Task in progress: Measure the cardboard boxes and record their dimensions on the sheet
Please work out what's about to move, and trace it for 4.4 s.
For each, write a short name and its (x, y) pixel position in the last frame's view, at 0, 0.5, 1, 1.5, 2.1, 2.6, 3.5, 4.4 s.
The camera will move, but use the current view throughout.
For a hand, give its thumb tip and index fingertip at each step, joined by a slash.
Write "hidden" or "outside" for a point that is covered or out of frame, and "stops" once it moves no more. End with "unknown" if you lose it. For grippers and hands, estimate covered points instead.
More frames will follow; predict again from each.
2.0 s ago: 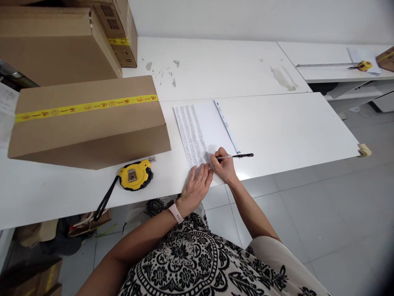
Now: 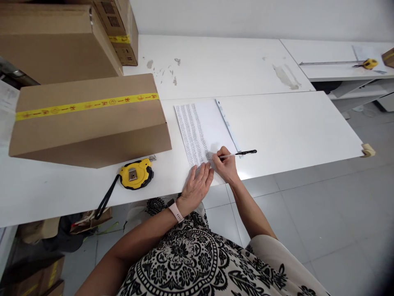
black and clear pen: (237, 154) (237, 154) (238, 154) (240, 154) (203, 168) stops
yellow and black tape measure: (136, 174) (136, 174) (136, 174) (136, 174) (143, 175) (141, 186) (51, 206) outside
cardboard box with yellow tape stripe: (93, 118) (93, 118) (93, 118) (93, 118) (93, 118) (93, 118) (93, 118) (108, 141)
left hand: (206, 182)/(212, 169) (206, 182)/(212, 169) (206, 182)/(212, 169) (206, 183)/(213, 169) (152, 182)/(140, 168) (138, 198)/(128, 172) (60, 208)/(47, 175) outside/(2, 161)
right hand: (212, 156)/(220, 160) (213, 155)/(221, 160) (214, 155)/(221, 159) (216, 152)/(221, 157) (224, 151)/(227, 136) (166, 170)/(161, 168) (175, 160)/(180, 158) (178, 91)/(181, 114)

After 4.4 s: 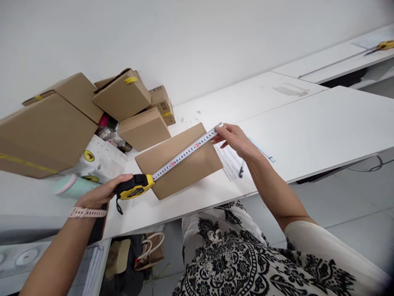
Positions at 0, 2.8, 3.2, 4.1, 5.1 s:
yellow and black tape measure: (134, 187) (144, 201) (200, 196) (209, 200) (143, 203)
cardboard box with yellow tape stripe: (180, 161) (173, 155) (173, 155) (173, 155) (180, 157)
right hand: (213, 126)/(216, 136) (191, 122)/(187, 118) (180, 126)/(178, 126) (179, 130)/(179, 132) (205, 143)/(206, 132)

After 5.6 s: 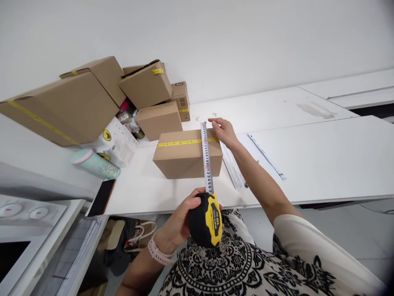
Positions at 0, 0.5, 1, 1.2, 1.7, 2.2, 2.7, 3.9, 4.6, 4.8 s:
black and clear pen: (246, 184) (246, 184) (246, 184) (246, 184) (246, 184) (246, 184) (254, 170) (278, 175) stops
yellow and black tape measure: (206, 220) (204, 223) (207, 226) (205, 227) (198, 226) (198, 202) (195, 190) (188, 189) stops
left hand: (199, 198)/(209, 194) (199, 200)/(206, 197) (201, 202)/(210, 199) (197, 203)/(207, 199) (191, 205)/(202, 199) (206, 208)/(198, 183) (196, 195)/(200, 181) (248, 200)/(253, 187) stops
right hand: (213, 122)/(207, 121) (199, 126)/(204, 130) (197, 129)/(207, 130) (197, 129)/(207, 130) (200, 125)/(209, 128) (231, 157)/(233, 165) (252, 168)/(251, 166) (256, 172)/(256, 173) (254, 175)/(260, 179) (254, 175)/(261, 179)

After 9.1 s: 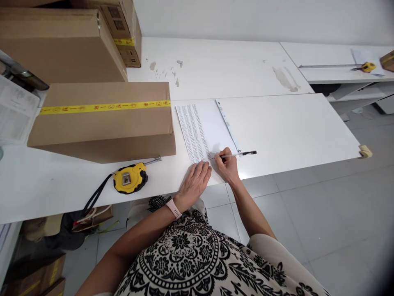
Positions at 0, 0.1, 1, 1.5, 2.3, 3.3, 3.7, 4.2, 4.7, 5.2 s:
black and clear pen: (236, 155) (236, 155) (236, 154) (229, 164) (206, 170) stops
yellow and black tape measure: (130, 178) (130, 178) (130, 178) (130, 178) (135, 190) (24, 194) (3, 190) outside (19, 148) (4, 130)
cardboard box with yellow tape stripe: (104, 120) (104, 120) (104, 120) (104, 120) (104, 120) (120, 138) (129, 142) (142, 140) (144, 146) (145, 146)
left hand: (203, 180)/(210, 167) (203, 179)/(210, 167) (203, 180)/(210, 168) (199, 185)/(202, 172) (140, 200)/(128, 171) (47, 192)/(69, 155) (20, 168)/(52, 167) outside/(37, 164) (34, 124)/(56, 149) (29, 114)/(52, 125)
right hand: (215, 156)/(221, 159) (215, 156)/(221, 159) (215, 156)/(221, 159) (226, 149)/(222, 143) (182, 176)/(178, 168) (191, 145)/(190, 149) (195, 119)/(195, 133) (207, 94)/(208, 118) (175, 116)/(187, 98) (165, 139)/(174, 107)

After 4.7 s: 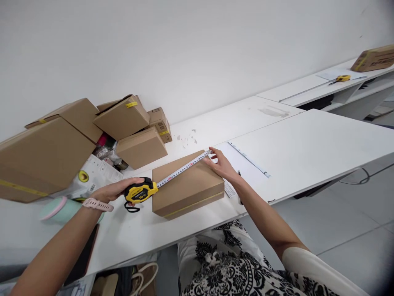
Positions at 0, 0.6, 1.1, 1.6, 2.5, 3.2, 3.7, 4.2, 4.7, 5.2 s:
yellow and black tape measure: (140, 191) (136, 184) (130, 187) (127, 190) (219, 255) (225, 268) (218, 272) (214, 269) (150, 256) (133, 234)
cardboard box with yellow tape stripe: (187, 184) (187, 184) (187, 184) (187, 184) (187, 184) (187, 184) (187, 184) (187, 184) (187, 185) (180, 189)
left hand: (146, 179)/(147, 193) (142, 176)/(143, 181) (136, 180)/(139, 186) (132, 186)/(134, 185) (205, 233)/(219, 234) (213, 249)/(219, 234) (207, 251)/(214, 240) (206, 256)/(212, 239) (147, 257)/(142, 236) (113, 238)/(128, 210)
right hand: (203, 159)/(207, 148) (201, 174)/(201, 155) (202, 173)/(203, 157) (203, 165)/(203, 157) (186, 157)/(180, 157) (184, 160)/(180, 161) (185, 161)/(181, 162) (182, 157)/(179, 154) (225, 177)/(218, 177) (204, 172)/(206, 155)

